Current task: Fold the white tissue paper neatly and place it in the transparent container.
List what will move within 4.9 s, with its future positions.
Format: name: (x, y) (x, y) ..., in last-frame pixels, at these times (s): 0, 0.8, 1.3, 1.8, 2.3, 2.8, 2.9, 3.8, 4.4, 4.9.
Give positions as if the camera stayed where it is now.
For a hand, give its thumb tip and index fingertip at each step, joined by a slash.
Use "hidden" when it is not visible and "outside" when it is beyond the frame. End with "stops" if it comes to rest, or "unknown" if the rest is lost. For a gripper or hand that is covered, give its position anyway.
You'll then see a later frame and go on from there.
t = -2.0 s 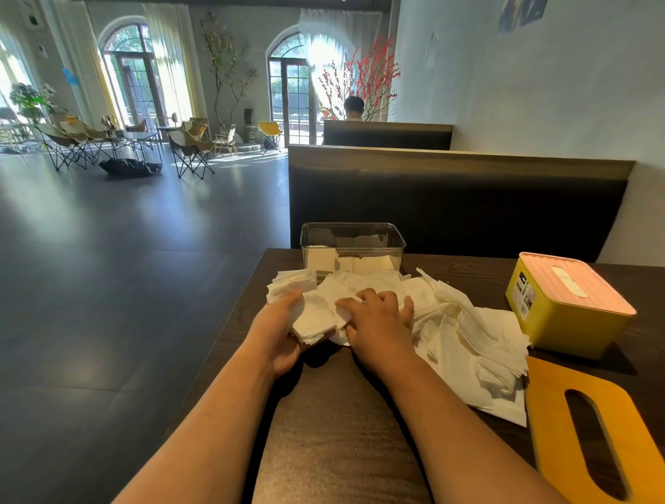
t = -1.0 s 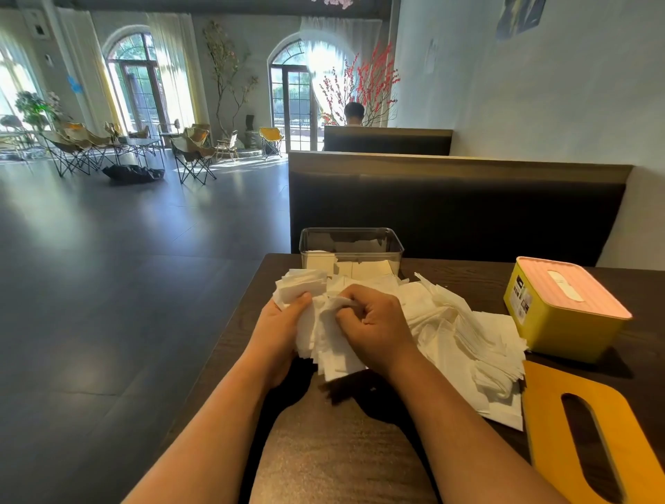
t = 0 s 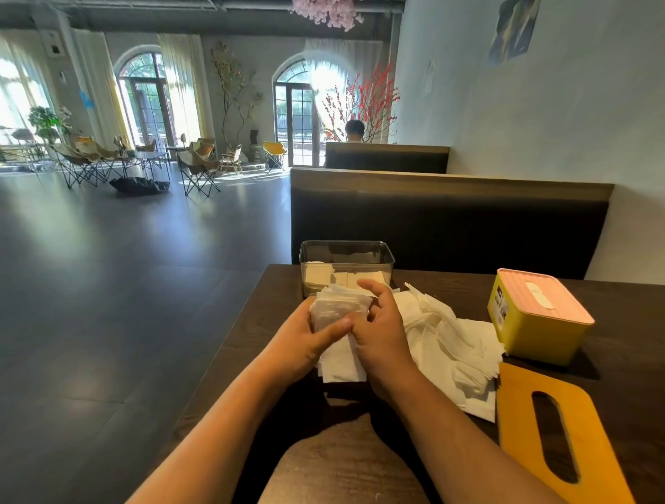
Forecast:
stack of white tissues: (341, 330) (362, 341) (343, 360) (342, 360) (340, 358) (343, 362) (341, 361) (344, 367) (340, 367) (339, 378)
left hand: (354, 318)/(343, 294) (363, 369)/(355, 340) (331, 372)/(331, 332) (327, 371)/(329, 324) (334, 373)/(331, 322) (342, 378)/(340, 332) (341, 375)/(334, 332) (337, 382)/(337, 347) (331, 377)/(331, 341) (338, 358)/(322, 316)
right hand: (345, 304)/(361, 277) (374, 339)/(389, 309) (348, 374)/(360, 327) (339, 381)/(352, 325) (346, 381)/(346, 334) (351, 378)/(348, 336) (352, 379)/(349, 336) (357, 373)/(361, 320) (363, 367)/(354, 348) (338, 370)/(338, 348)

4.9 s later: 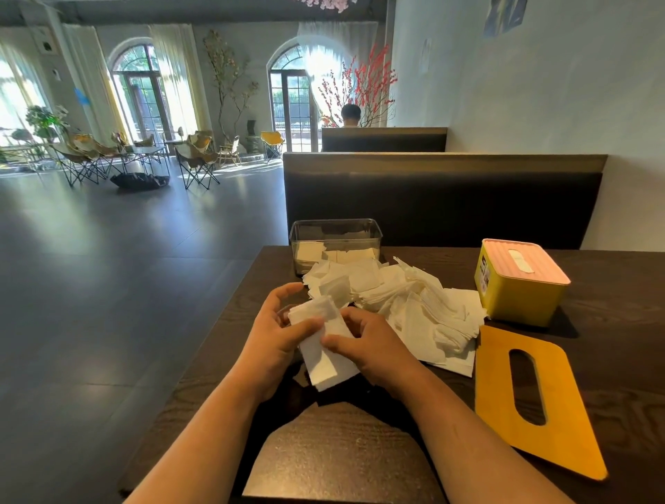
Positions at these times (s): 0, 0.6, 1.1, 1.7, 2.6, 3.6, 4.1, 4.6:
stack of white tissues: (323, 341) (328, 322) (323, 328) (325, 327) (326, 334) (313, 208) (308, 227) (312, 238)
left hand: (322, 323)/(307, 286) (320, 334)/(313, 298) (313, 336)/(309, 291) (315, 344)/(313, 288) (310, 339)/(317, 317) (313, 216)/(302, 190) (311, 226)/(310, 227) (307, 238)/(303, 247)
right hand: (322, 333)/(323, 315) (346, 324)/(349, 297) (341, 334)/(329, 301) (335, 341)/(336, 300) (344, 343)/(336, 307) (313, 200)/(311, 181) (308, 232)/(300, 220) (309, 219)/(305, 213)

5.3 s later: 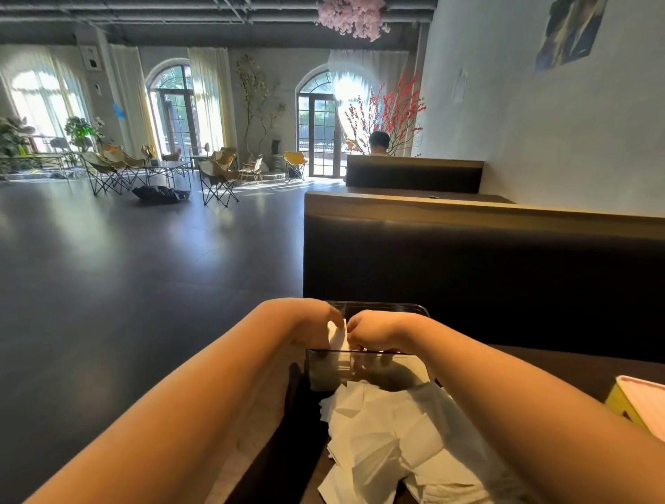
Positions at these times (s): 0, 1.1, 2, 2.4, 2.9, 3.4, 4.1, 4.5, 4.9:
stack of white tissues: (336, 336) (332, 342) (333, 340) (328, 349) stops
small stack of folded white tissues: hidden hidden hidden hidden (378, 462) (372, 483) outside outside outside
left hand: (325, 349)/(343, 324) (327, 331)/(326, 329) (318, 338)/(325, 335) (366, 382)/(345, 361) (406, 500)/(380, 444) (368, 475)/(370, 467) (361, 459)/(350, 414) (372, 462)/(347, 405) (381, 488)/(398, 468)
right hand: (349, 342)/(345, 346) (355, 354)/(356, 359) (320, 321)/(327, 331) (380, 346)/(367, 349) (428, 472)/(414, 442) (414, 497)/(413, 422) (385, 495)/(381, 477) (385, 496)/(374, 466) (383, 501)/(381, 456)

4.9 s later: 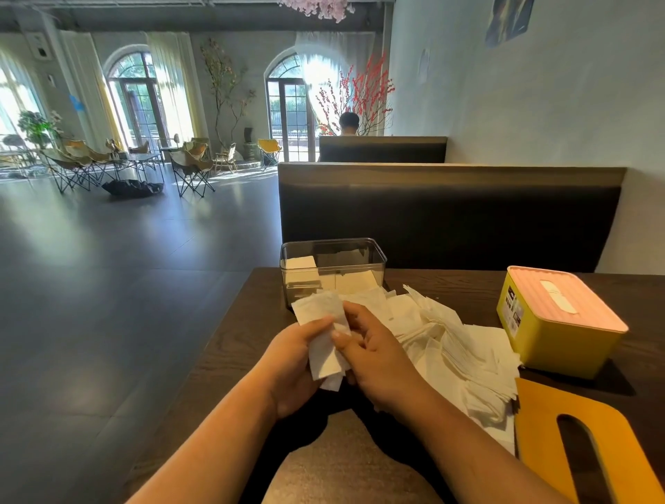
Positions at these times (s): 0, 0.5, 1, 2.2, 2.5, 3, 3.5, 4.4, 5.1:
small stack of folded white tissues: (323, 335) (275, 327) (283, 331) (282, 320) (285, 322) (302, 330) (329, 356) (333, 372) (332, 384)
single white tissue: hidden (325, 364) (335, 363) (317, 358) (327, 366) (338, 357) (344, 364) (339, 372) hidden
left hand: (334, 321)/(348, 320) (278, 314)/(293, 307) (285, 318)/(305, 314) (286, 308)/(302, 305) (290, 314)/(309, 309) (312, 317)/(323, 312) (334, 319)/(354, 334) (344, 330)/(370, 346) (358, 353)/(374, 350)
right hand: (335, 325)/(332, 299) (332, 381)/(326, 344) (329, 383)/(327, 342) (333, 344)/(338, 342) (346, 330)/(347, 329) (357, 323)/(351, 297) (350, 320)/(348, 303) (348, 329)/(342, 307) (341, 332)/(334, 297)

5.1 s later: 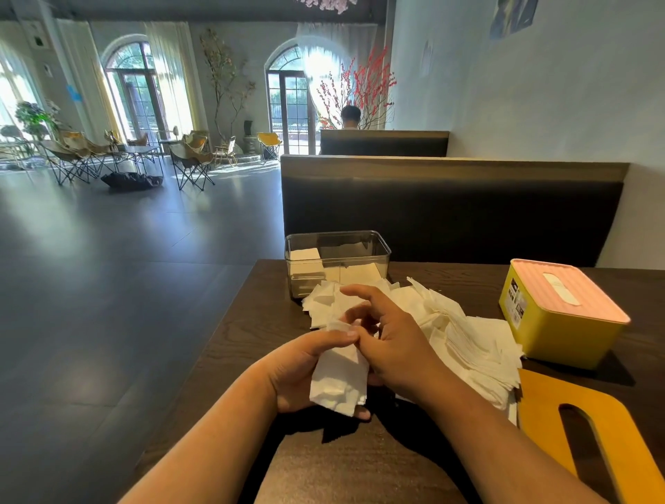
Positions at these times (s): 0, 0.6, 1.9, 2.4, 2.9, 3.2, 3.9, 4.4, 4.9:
small stack of folded white tissues: (340, 371) (338, 367) (340, 378) (337, 372) (326, 350) (327, 355) (375, 361) (368, 369) (366, 367)
loose bunch of white tissues: hidden hidden hidden hidden hidden hidden (472, 355) (479, 320) (479, 338)
left hand: (365, 341)/(380, 339) (350, 311)/(373, 341) (361, 321)/(384, 359) (354, 364)/(373, 357) (343, 327)/(356, 322) (344, 325)/(354, 321) (391, 328)/(394, 326) (381, 335)/(389, 331) (377, 332)/(386, 330)
right hand: (348, 321)/(342, 286) (342, 332)/(346, 309) (347, 339)/(354, 333) (357, 325)/(345, 309) (377, 287)/(373, 282) (419, 288)/(415, 283) (452, 363)/(466, 338) (486, 315)/(487, 331) (482, 324)/(456, 324)

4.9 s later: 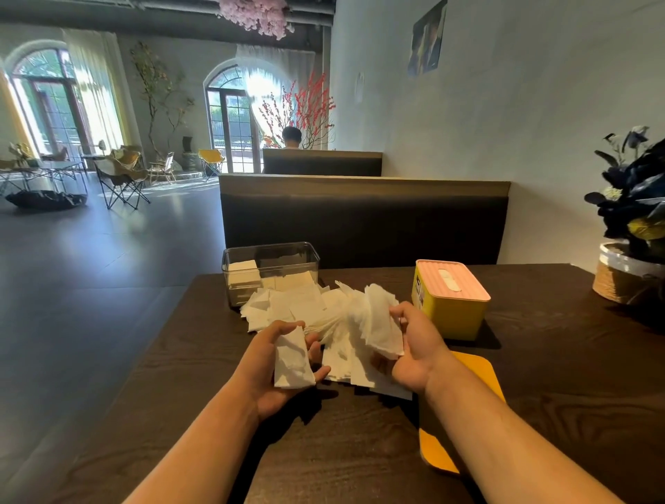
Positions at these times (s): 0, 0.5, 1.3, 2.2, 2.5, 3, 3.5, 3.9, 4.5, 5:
small stack of folded white tissues: (293, 357) (297, 360) (297, 364) (316, 364) (317, 364) (287, 353) (281, 369) (283, 372) (290, 367) (272, 352)
loose bunch of white tissues: (380, 322) (357, 333) (369, 333) (323, 359) (324, 358) hidden hidden hidden hidden hidden
loose white tissue: hidden hidden hidden hidden hidden (335, 350) (335, 350) (335, 350) (332, 350) (326, 321)
left hand: (301, 326)/(311, 325) (309, 329)/(320, 324) (308, 333)/(319, 332) (322, 323)/(353, 328) (311, 309)/(349, 323) (288, 318)/(301, 327) (293, 339)/(297, 350) (296, 340)/(302, 347) (300, 337)/(314, 343) (273, 326)/(282, 326)
right hand: (381, 310)/(365, 313) (373, 318)/(339, 314) (374, 323)/(374, 322) (327, 329)/(320, 336) (331, 327)/(326, 332) (361, 344)/(361, 325) (350, 342)/(340, 317) (338, 351)/(311, 323) (333, 351)/(322, 337) (333, 300)/(332, 301)

